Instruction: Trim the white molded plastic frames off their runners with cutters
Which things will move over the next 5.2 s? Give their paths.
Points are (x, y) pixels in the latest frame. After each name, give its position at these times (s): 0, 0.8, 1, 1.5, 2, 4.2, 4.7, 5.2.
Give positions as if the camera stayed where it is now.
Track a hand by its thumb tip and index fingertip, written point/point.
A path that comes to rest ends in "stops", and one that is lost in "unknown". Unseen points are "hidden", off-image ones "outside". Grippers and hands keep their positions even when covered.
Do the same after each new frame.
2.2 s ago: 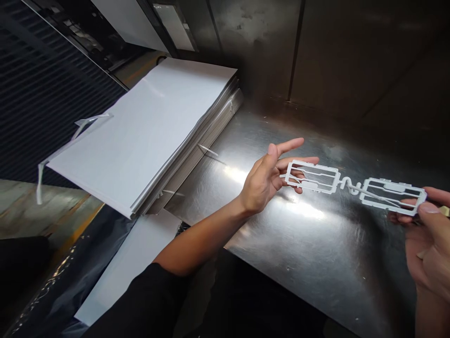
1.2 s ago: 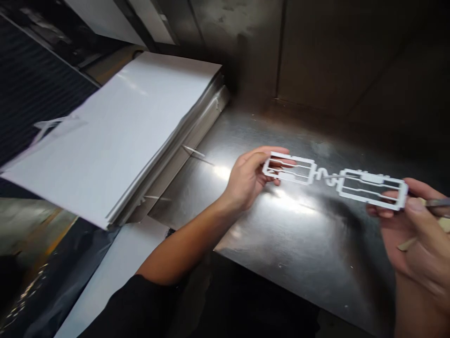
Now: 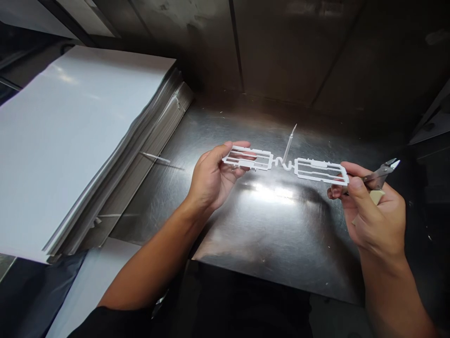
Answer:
white rectangular plastic frame: (248, 159) (251, 161) (248, 160) (255, 126) (309, 170) (317, 175) (332, 172) (321, 145)
white rectangular plastic frame: (321, 172) (313, 174) (312, 173) (304, 171) (264, 213) (245, 170) (262, 174) (254, 165)
white S-shaped plastic runner: (283, 163) (284, 166) (283, 165) (281, 149) (287, 190) (283, 172) (297, 175) (288, 154)
metal cutters with cream handles: (377, 177) (374, 176) (373, 176) (348, 182) (366, 174) hidden hidden (389, 178)
left hand: (236, 139)/(247, 147) (221, 124)/(253, 146) (222, 123)/(251, 146) (286, 182)/(282, 162) (276, 207)/(288, 189) (217, 122)/(253, 158) (249, 144)/(269, 179) (265, 163)/(258, 156)

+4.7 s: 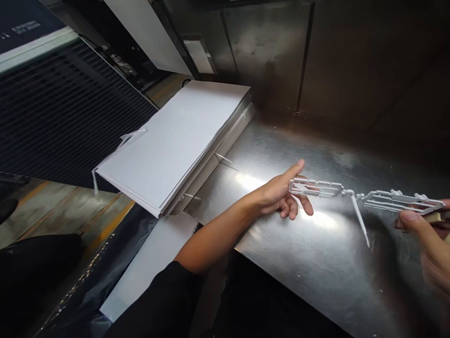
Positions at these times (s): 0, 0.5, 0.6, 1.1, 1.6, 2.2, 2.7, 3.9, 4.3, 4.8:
white rectangular plastic frame: (401, 202) (390, 171) (411, 181) (421, 208) (412, 210) (410, 209) (382, 210) (320, 188) (329, 198) (328, 195)
white rectangular plastic frame: (316, 189) (310, 179) (313, 182) (323, 198) (324, 201) (324, 201) (310, 210) (287, 244) stops
white S-shaped plastic runner: (353, 196) (347, 174) (353, 181) (367, 202) (365, 204) (364, 205) (340, 210) (343, 214) (367, 217) (371, 198)
metal cutters with cream handles: hidden outside (400, 229) (355, 219) (355, 220) (354, 220) (334, 225) (387, 223) (415, 221) (360, 217)
left hand: (308, 159)/(318, 195) (323, 179)/(313, 171) (326, 182)/(314, 174) (335, 202)/(327, 189) (339, 204)/(330, 192) (338, 202)/(329, 192) (331, 196)/(323, 186) (346, 201)/(328, 208) (345, 205)/(327, 203) (345, 208)/(320, 201)

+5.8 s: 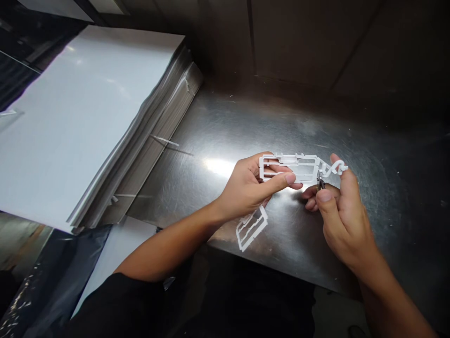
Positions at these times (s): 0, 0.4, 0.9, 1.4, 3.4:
white rectangular plastic frame: (289, 169) (289, 170) (291, 170) (284, 155) (309, 178)
metal cutters with cream handles: (321, 184) (322, 184) (324, 187) (333, 180) (356, 180)
left hand: (303, 181)/(284, 177) (303, 182)/(285, 179) (307, 180)/(284, 179) (282, 147)/(284, 155) (281, 171)/(306, 205)
right hand: (316, 189)/(330, 156) (316, 189)/(333, 154) (313, 190)/(333, 159) (322, 187)/(331, 168) (323, 184)/(330, 190)

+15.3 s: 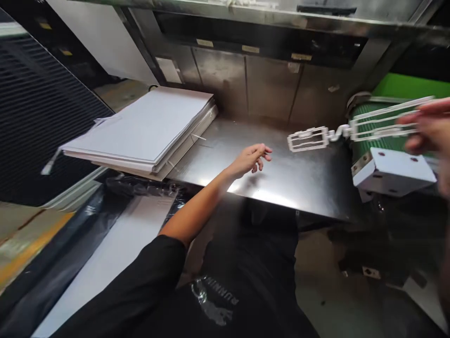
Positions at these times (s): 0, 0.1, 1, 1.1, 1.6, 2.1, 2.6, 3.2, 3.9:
metal cutters with cream handles: hidden hidden (312, 149) (316, 142) (307, 130) (299, 132) (302, 131) (304, 134) (301, 140)
pair of white frames on a runner: hidden hidden (268, 152) (269, 145) (269, 128) (264, 133) (266, 132) (268, 137) (270, 139)
left hand: (269, 143)/(270, 153) (264, 142)/(270, 154) (250, 151)/(243, 145) (254, 142)/(246, 139) (249, 106)/(253, 126) (242, 114)/(252, 133) (240, 112)/(254, 131) (244, 119)/(255, 137) (241, 116)/(257, 136)

